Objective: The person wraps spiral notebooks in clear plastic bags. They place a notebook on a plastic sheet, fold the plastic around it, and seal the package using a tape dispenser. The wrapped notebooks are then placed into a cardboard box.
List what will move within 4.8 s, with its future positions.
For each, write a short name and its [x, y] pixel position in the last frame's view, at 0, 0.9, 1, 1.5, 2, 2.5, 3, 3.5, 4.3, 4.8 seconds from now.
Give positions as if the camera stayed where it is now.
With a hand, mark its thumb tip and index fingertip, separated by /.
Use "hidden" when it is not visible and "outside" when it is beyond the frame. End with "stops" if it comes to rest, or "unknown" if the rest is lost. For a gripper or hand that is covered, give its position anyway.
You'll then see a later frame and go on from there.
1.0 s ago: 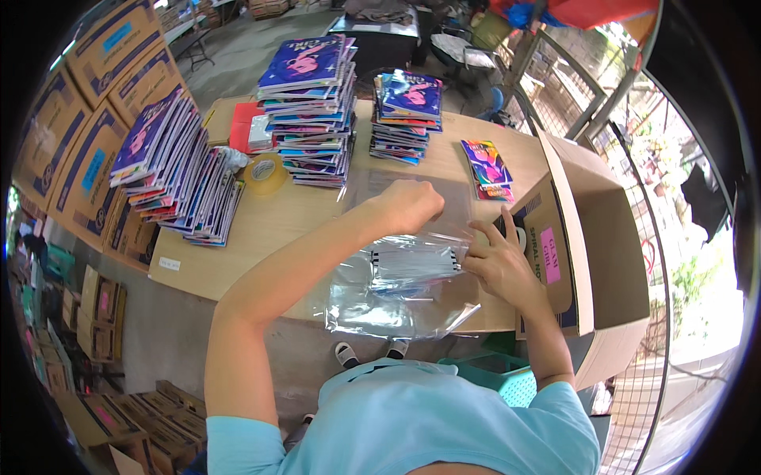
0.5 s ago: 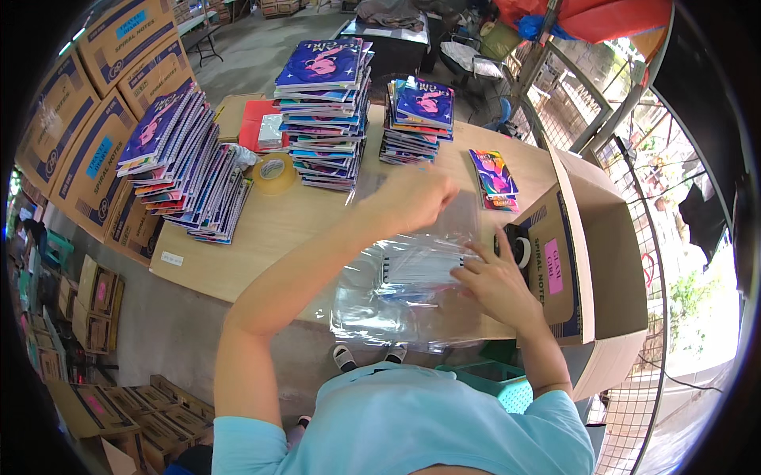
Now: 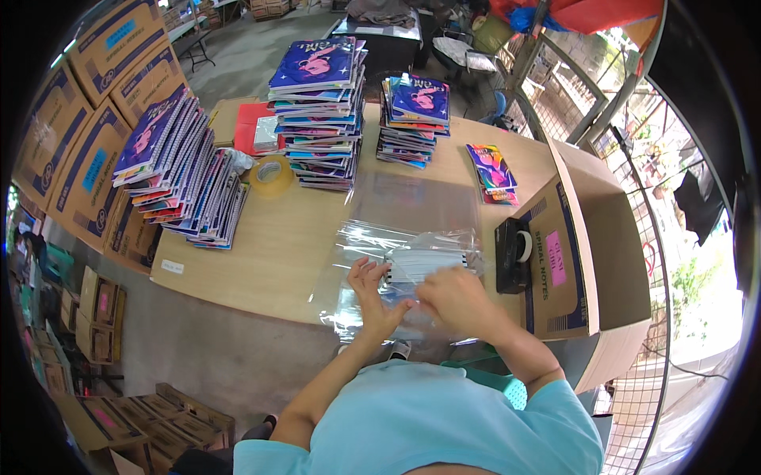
left hand: [418, 303]/[385, 265] [392, 309]/[429, 277] [392, 308]/[429, 278] [397, 311]/[431, 280] [396, 313]/[428, 281] [386, 315]/[431, 283] [385, 316]/[435, 285] [390, 315]/[425, 276] [390, 312]/[415, 278] [390, 312]/[415, 277]
right hand: [424, 310]/[426, 287] [471, 262]/[461, 255] [468, 267]/[459, 260] [461, 276]/[453, 258] [506, 219]/[509, 186] [455, 271]/[453, 264] [426, 275]/[430, 267] [415, 275]/[435, 201] [526, 275]/[528, 280] [522, 271]/[522, 278]

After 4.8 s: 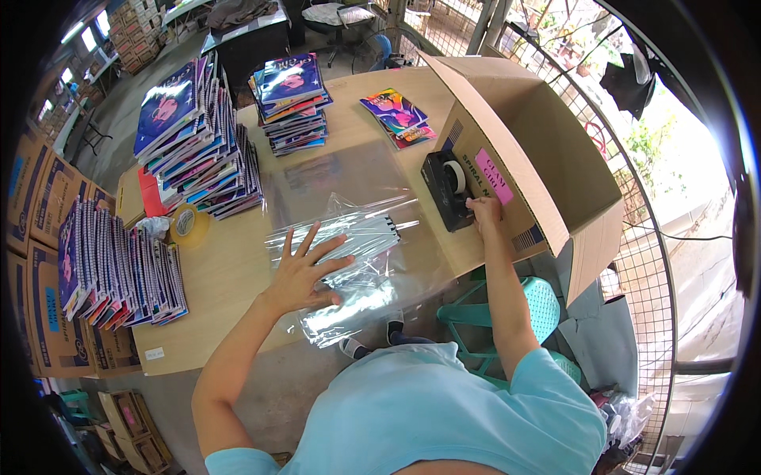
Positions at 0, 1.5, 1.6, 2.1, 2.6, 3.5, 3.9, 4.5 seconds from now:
bundle of spiral notebooks in clear plastic wrap: [358, 241] [342, 253] [345, 251] [347, 258] [347, 258] [355, 245] [356, 243] [360, 236]
left hand: [343, 307]/[351, 261] [362, 253]/[353, 229] [351, 219]/[337, 194] [296, 208]/[267, 169] [339, 215]/[293, 174] [345, 251]/[333, 248] [343, 253]/[341, 253] [354, 263]/[342, 226]
right hand: [467, 200]/[470, 206] [379, 239]/[365, 197] [379, 253]/[368, 230] [388, 228]/[389, 209] [421, 212]/[422, 197] [372, 233]/[372, 220] [376, 248]/[366, 240] [389, 268]/[372, 258]

